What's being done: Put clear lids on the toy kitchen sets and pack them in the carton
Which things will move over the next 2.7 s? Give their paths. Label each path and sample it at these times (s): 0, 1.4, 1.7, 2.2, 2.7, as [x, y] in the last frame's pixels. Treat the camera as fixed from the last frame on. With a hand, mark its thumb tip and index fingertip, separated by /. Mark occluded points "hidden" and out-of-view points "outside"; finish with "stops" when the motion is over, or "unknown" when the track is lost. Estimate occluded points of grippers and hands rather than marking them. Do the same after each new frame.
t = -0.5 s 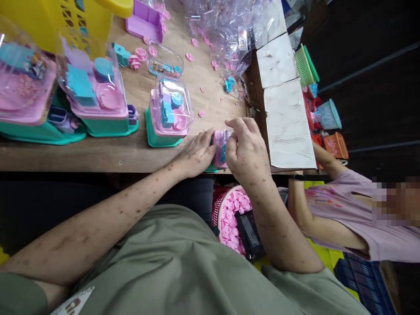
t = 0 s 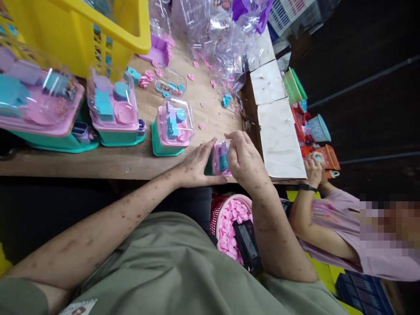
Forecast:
left hand: [224, 178]/[220, 140] [225, 180]/[220, 144] [225, 182]/[219, 145] [215, 154]/[219, 144] [221, 158]/[219, 143]
right hand: [232, 147]/[223, 140] [221, 145]/[215, 132] [221, 145]/[217, 135] [224, 146]/[217, 137] [223, 149]/[216, 137]

